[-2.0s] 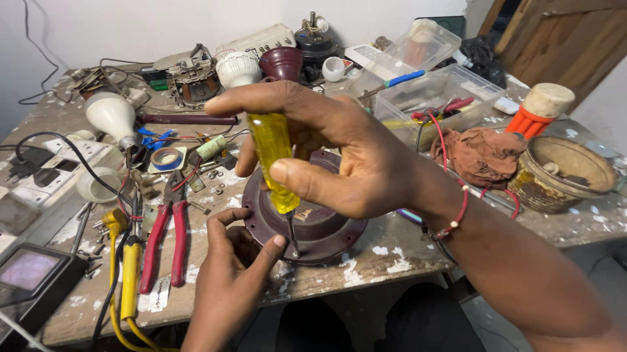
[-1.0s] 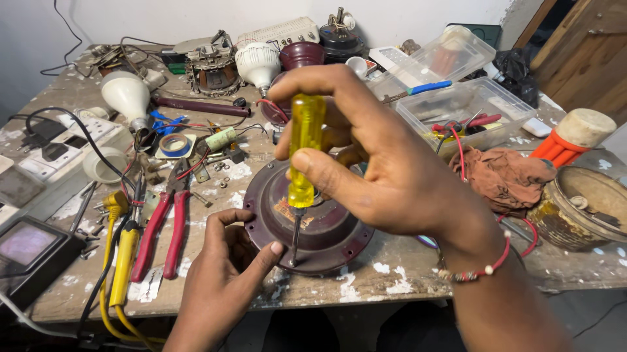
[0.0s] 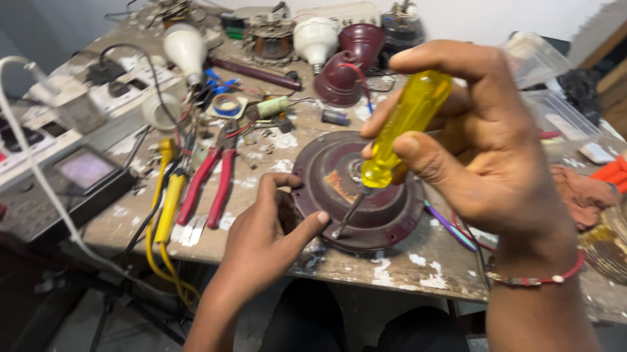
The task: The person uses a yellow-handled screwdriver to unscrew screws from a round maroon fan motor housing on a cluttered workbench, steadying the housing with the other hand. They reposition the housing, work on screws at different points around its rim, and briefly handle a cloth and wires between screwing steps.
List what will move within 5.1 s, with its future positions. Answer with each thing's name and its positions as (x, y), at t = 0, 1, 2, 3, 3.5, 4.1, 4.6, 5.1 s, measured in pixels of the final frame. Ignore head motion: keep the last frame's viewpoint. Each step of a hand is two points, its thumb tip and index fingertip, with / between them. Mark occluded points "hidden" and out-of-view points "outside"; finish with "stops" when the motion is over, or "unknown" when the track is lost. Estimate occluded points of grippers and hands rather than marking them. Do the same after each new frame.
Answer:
yellow-handled screwdriver: (385, 158) (376, 159) (425, 159) (400, 167) (410, 171) (419, 169) (412, 164) (411, 162)
right hand: (392, 139)/(404, 61) (391, 160)/(376, 66) (443, 156)/(464, 63) (425, 180)/(438, 63) (447, 173)/(463, 62) (456, 164)/(466, 60) (444, 159)/(457, 54) (447, 156)/(455, 52)

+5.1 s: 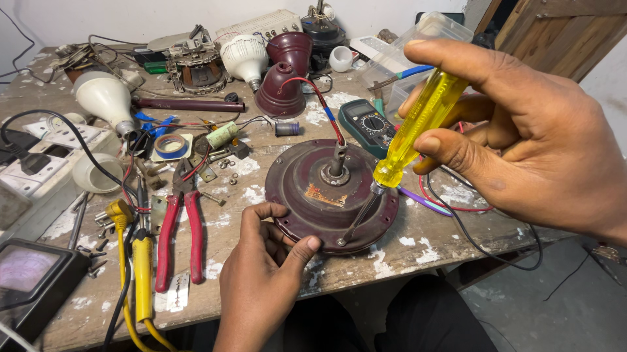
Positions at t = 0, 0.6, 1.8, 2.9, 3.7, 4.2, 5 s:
yellow-handled screwdriver: (397, 160) (401, 169) (408, 169) (391, 171) (396, 170) (389, 170) (401, 173)
right hand: (427, 146)/(410, 50) (416, 171)/(395, 94) (424, 161)/(414, 128) (406, 148)/(388, 121) (411, 162)/(403, 124) (386, 150)/(398, 121) (419, 181)/(422, 140)

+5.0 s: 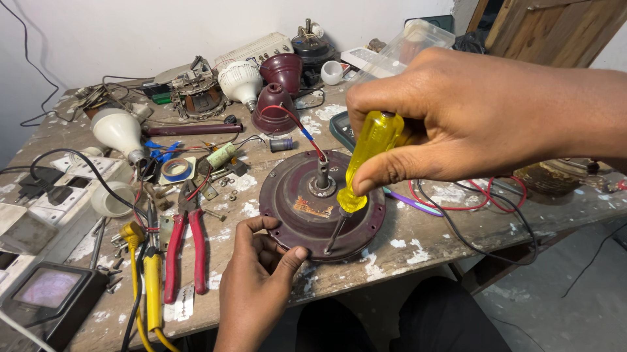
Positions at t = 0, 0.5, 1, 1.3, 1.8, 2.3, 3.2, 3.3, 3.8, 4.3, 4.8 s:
yellow-handled screwdriver: (358, 181) (347, 190) (337, 190) (344, 186) (339, 180) (328, 181) (332, 185) (332, 185) (346, 175) (351, 179) (350, 183)
left hand: (307, 247)/(273, 222) (307, 246)/(273, 221) (307, 246)/(273, 223) (306, 245)/(272, 221) (304, 247)/(274, 220) (300, 251)/(271, 226) (293, 244)/(274, 236) (292, 245)/(273, 234) (292, 241)/(277, 231) stops
right hand: (371, 187)/(376, 150) (366, 175)/(324, 130) (336, 186)/(342, 145) (324, 174)/(368, 131) (337, 185)/(303, 132) (306, 182)/(280, 119) (332, 154)/(308, 95) (354, 158)/(316, 97) (356, 154)/(339, 96) (334, 170)/(329, 92) (351, 178)/(327, 100)

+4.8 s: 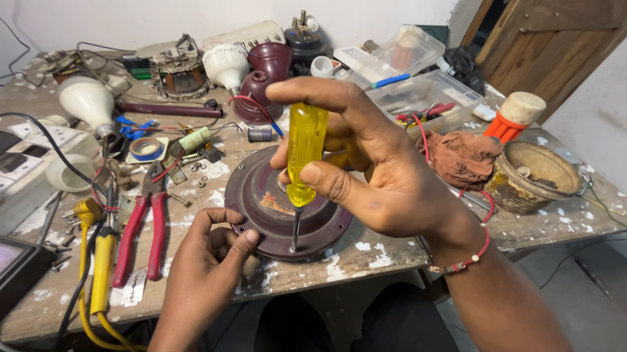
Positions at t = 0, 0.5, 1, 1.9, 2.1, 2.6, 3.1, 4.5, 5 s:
yellow-handled screwdriver: (302, 180) (285, 186) (279, 195) (300, 196) (301, 206) (345, 195) (319, 208) (328, 209) (301, 197)
left hand: (254, 234)/(241, 221) (256, 235)/(240, 224) (256, 238)/(238, 228) (256, 236)/(241, 225) (257, 236)/(243, 224) (255, 235)/(240, 225) (251, 239)/(232, 224) (254, 234)/(239, 222) (242, 222)/(221, 202)
right hand: (304, 175)/(285, 91) (275, 187)/(269, 91) (276, 180)/(268, 105) (321, 192)/(279, 158) (309, 207)/(285, 163) (369, 204)/(354, 183) (331, 217)/(313, 194) (339, 207)/(339, 183) (331, 211)/(300, 172)

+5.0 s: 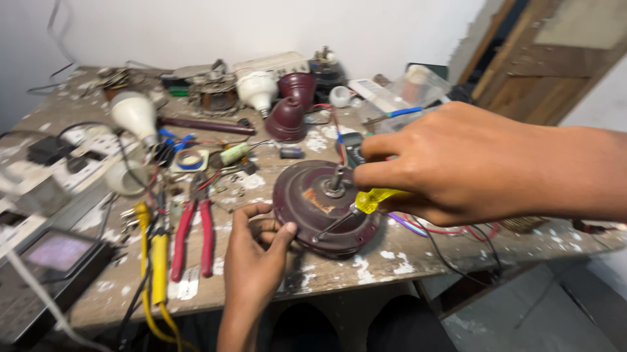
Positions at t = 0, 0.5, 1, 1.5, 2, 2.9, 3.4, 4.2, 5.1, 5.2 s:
yellow-handled screwdriver: (367, 202) (339, 179) (309, 158) (301, 152) (298, 147) (331, 143) (347, 143) (367, 169) (348, 168) (351, 167)
round maroon fan motor housing: (326, 207) (327, 202) (324, 199) (318, 196) (320, 196) (324, 198) (306, 197) (305, 194) (297, 193) (299, 192)
left hand: (291, 226)/(271, 208) (280, 208)/(274, 201) (280, 218)/(271, 211) (279, 218)/(269, 206) (279, 214)/(269, 195) (288, 205)/(281, 188) (272, 197)/(267, 176) (272, 192)/(258, 160) (259, 179)/(231, 160) (259, 178)/(235, 161)
right hand: (393, 214)/(367, 183) (356, 185)/(344, 165) (325, 159)/(319, 144) (318, 151)/(307, 143) (309, 145)/(315, 134) (345, 147)/(334, 129) (361, 151)/(353, 128) (379, 181)/(378, 164) (361, 180)/(365, 167) (365, 180)/(370, 168)

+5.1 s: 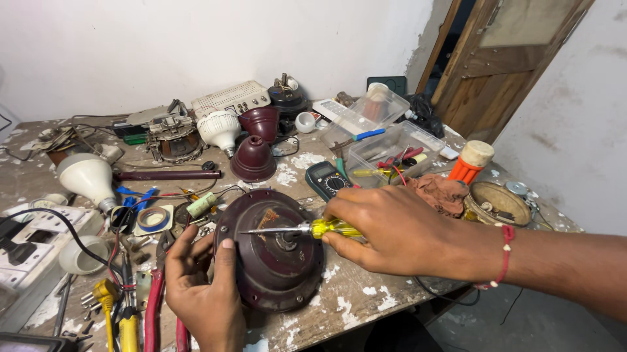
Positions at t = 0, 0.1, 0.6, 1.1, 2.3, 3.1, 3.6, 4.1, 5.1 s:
yellow-handled screwdriver: (315, 229) (318, 229) (335, 223) (326, 219) (321, 223) (332, 206) (304, 216) (322, 204) (303, 215)
round maroon fan motor housing: (269, 250) (271, 250) (274, 249) (269, 255) (264, 259) (262, 264) (257, 264) (263, 262) (274, 258)
left hand: (227, 244)/(194, 228) (227, 243)/(199, 228) (227, 243)/(211, 231) (237, 243)/(217, 238) (237, 246)/(219, 253) (237, 251)/(222, 266) (231, 252)/(212, 268) stops
right hand: (330, 242)/(333, 224) (334, 243)/(338, 225) (351, 242)/(355, 210) (347, 237)/(339, 205) (337, 242)/(332, 208) (340, 202)/(354, 200) (349, 227)/(299, 202) (321, 205)/(342, 193) (294, 226)/(320, 215)

